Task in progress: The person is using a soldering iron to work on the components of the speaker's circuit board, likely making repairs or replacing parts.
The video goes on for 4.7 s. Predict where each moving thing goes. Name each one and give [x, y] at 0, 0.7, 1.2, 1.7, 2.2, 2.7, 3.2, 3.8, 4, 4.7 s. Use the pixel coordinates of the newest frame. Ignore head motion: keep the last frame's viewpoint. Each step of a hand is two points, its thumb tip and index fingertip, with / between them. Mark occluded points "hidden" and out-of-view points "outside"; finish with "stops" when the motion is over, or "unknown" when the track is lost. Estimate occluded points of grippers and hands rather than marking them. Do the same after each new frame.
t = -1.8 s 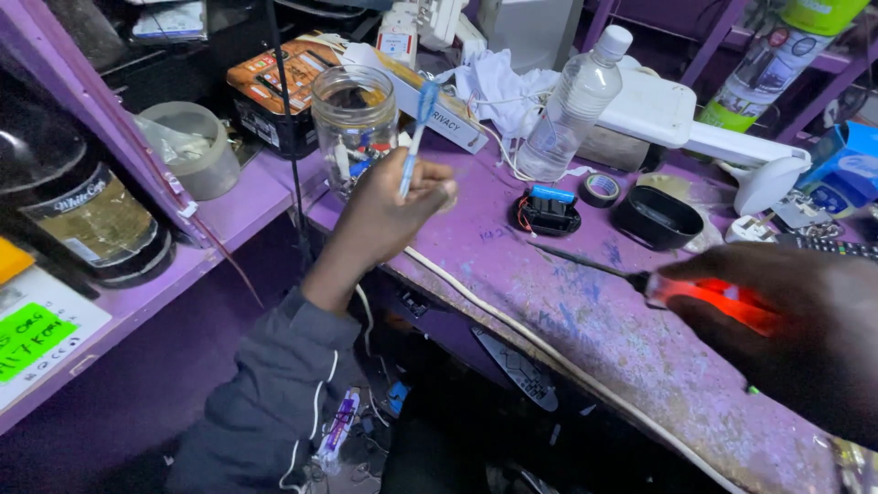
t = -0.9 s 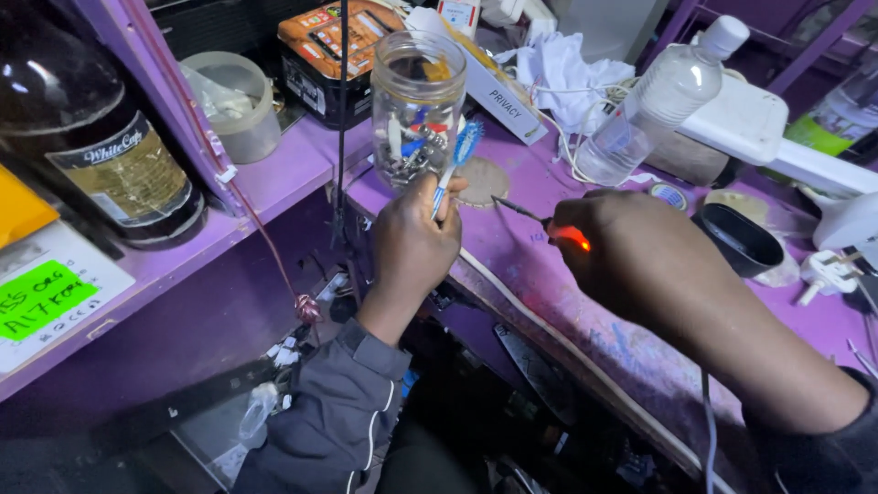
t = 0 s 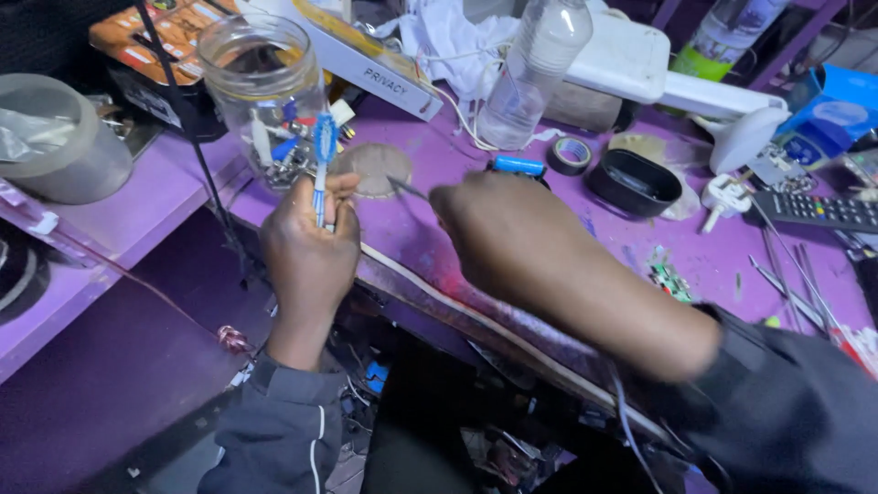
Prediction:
soldering iron with glowing red handle: [434, 200] [438, 198] [477, 182] [478, 220] [469, 221] [460, 224] [471, 219] [471, 219] [458, 230] [445, 214]
blue and white toothbrush: [320, 185] [331, 176] [332, 176] [335, 181] [341, 182] [334, 178] [336, 179] [337, 182] [330, 179] [322, 173]
left hand: [347, 204]/[355, 191] [346, 197]/[349, 197] [338, 194]/[351, 175] [338, 195]/[356, 184] [341, 194]/[360, 187] [339, 194]/[358, 186] [339, 195]/[357, 187] [344, 200]/[358, 190] [334, 194]/[354, 186] [331, 195]/[345, 188]
right hand: [460, 222]/[454, 225] [456, 209]/[450, 211] [483, 193]/[469, 190] [480, 242]/[473, 210] [480, 240]/[468, 218] [481, 250]/[468, 227] [485, 232]/[466, 185] [481, 228]/[467, 209] [471, 249]/[459, 231] [466, 241]/[456, 219]

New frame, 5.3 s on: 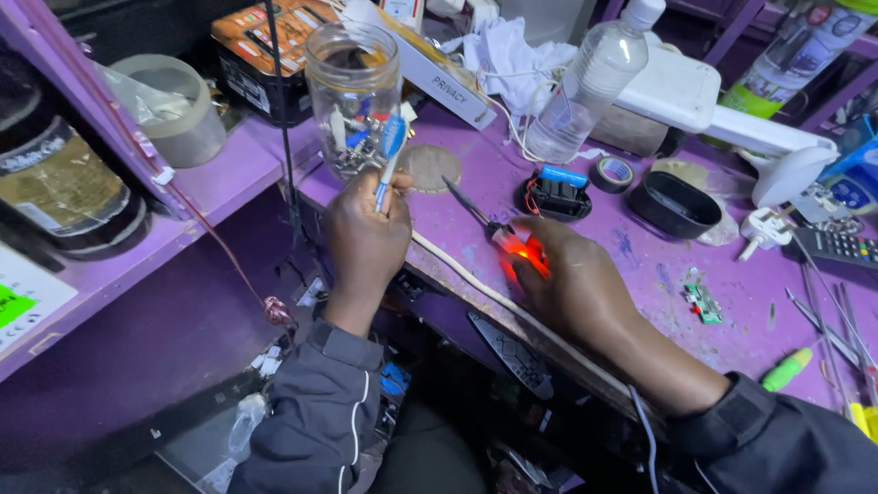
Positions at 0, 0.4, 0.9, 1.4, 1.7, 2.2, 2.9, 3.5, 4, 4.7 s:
soldering iron with glowing red handle: [506, 240] [504, 246] [498, 233] [495, 248] [504, 230] [516, 228] [503, 216] [469, 205] [461, 204] [464, 213]
right hand: [516, 262]/[513, 218] [514, 270]/[495, 242] [516, 264]/[494, 229] [519, 282]/[497, 244] [516, 249]/[502, 217] [520, 247]/[514, 220] [509, 243]/[509, 229] [477, 228]/[477, 206] [473, 232]/[466, 209] [464, 232]/[469, 211]

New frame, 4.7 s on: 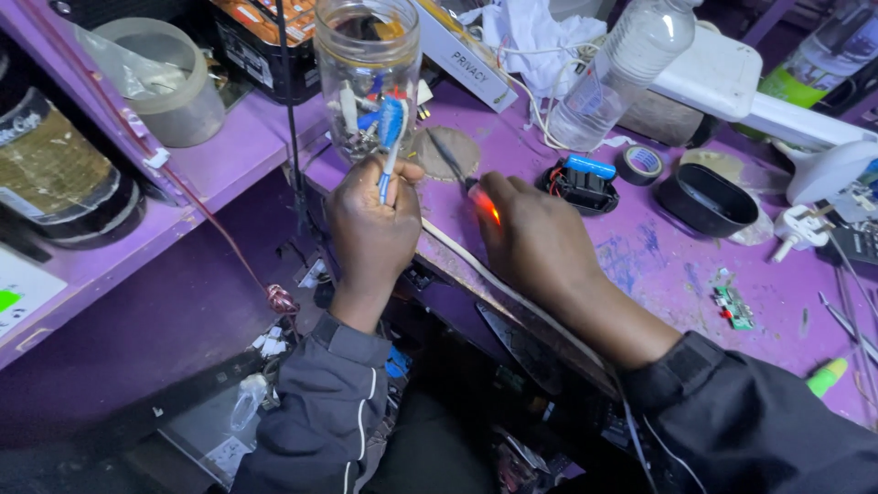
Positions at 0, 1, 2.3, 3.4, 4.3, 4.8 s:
right hand: [479, 216]/[484, 194] [489, 200]/[481, 181] [489, 209]/[479, 187] [486, 206]/[478, 187] [478, 206]/[475, 185] [486, 202]/[473, 186]

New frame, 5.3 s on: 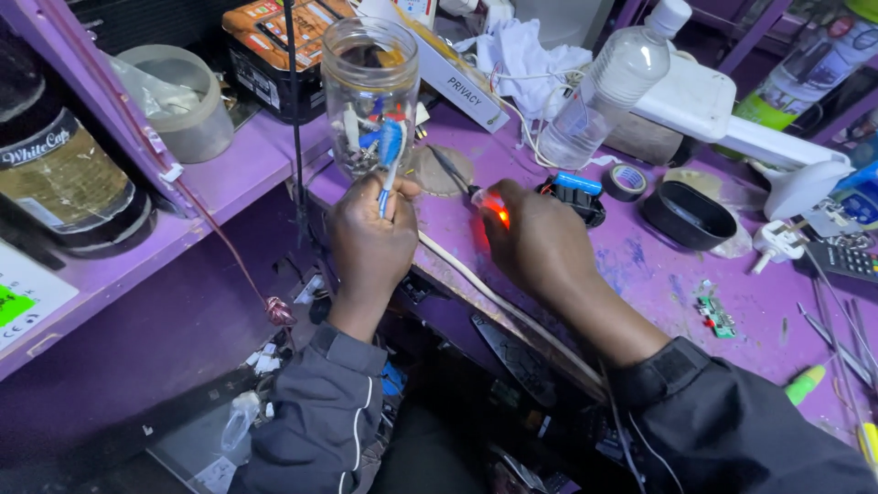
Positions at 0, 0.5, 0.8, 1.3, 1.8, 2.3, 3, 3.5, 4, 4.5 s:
soldering iron with glowing red handle: [483, 200] [470, 205] [470, 211] [469, 198] [463, 207] [473, 199] [485, 192] [481, 204] [467, 206] [476, 197]
right hand: [486, 218]/[492, 198] [480, 237]/[479, 223] [477, 230]/[478, 222] [485, 229]/[473, 209] [485, 237]/[472, 227] [494, 231]/[479, 213] [502, 199]/[486, 188] [497, 223]/[483, 200] [492, 246]/[485, 207] [486, 222]/[497, 218]

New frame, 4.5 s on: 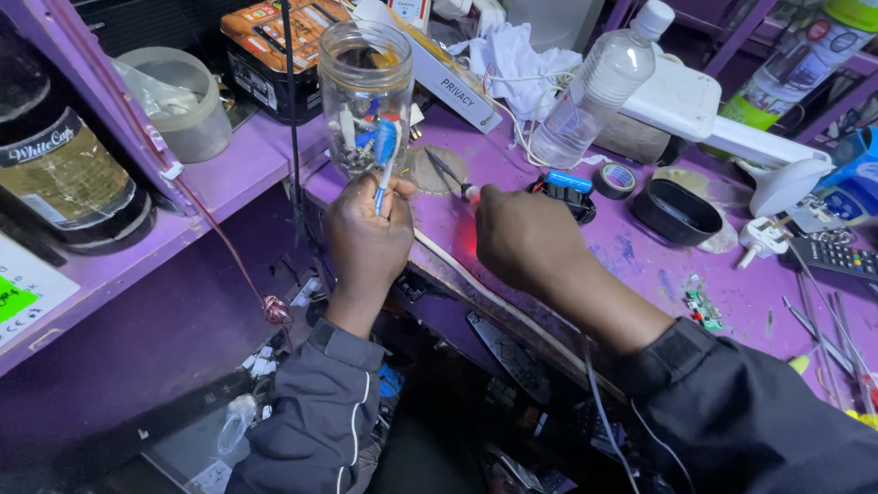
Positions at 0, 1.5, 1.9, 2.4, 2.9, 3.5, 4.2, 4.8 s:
soldering iron with glowing red handle: [472, 195] [488, 198] [486, 198] [488, 197] [475, 206] [469, 203] [471, 204] [518, 213]
blue and white toothbrush: [381, 184] [381, 185] [384, 188] [381, 188] [378, 190] [374, 189] [372, 183] [362, 182]
right hand: [482, 219]/[493, 216] [491, 215]/[511, 210] [505, 208]/[495, 172] [500, 201]/[493, 196] [480, 219]/[481, 206] [476, 217]/[472, 197] [477, 216]/[477, 204] [525, 221]/[515, 196]

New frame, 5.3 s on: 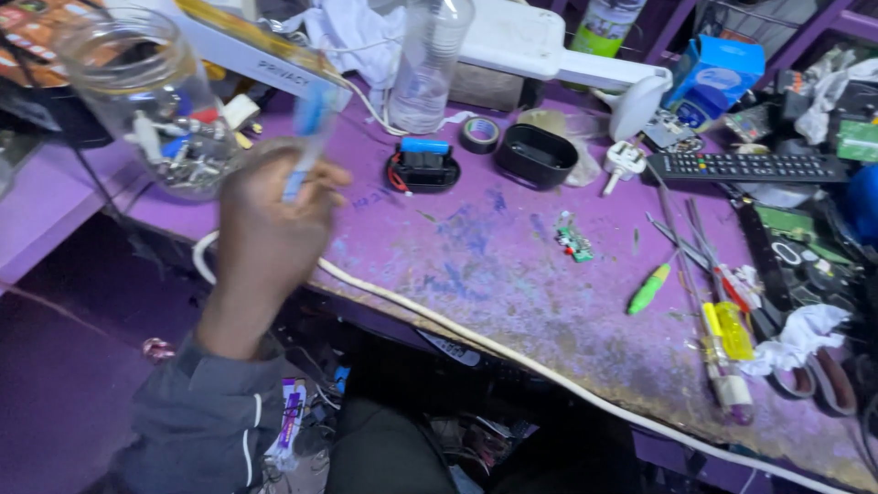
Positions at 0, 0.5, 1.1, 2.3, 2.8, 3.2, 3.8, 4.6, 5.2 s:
blue and white toothbrush: [302, 167] [551, 197] [568, 232] [537, 237] stops
small green circuit board: [573, 243] [573, 243] [573, 243] [588, 292] [595, 286] [576, 286] [573, 286] [567, 287] [566, 291]
left hand: [324, 186]/[352, 185] [539, 208]/[562, 183] [522, 253]/[535, 263] [586, 342]/[558, 287] [570, 339]/[554, 289] [571, 329]/[559, 283] stops

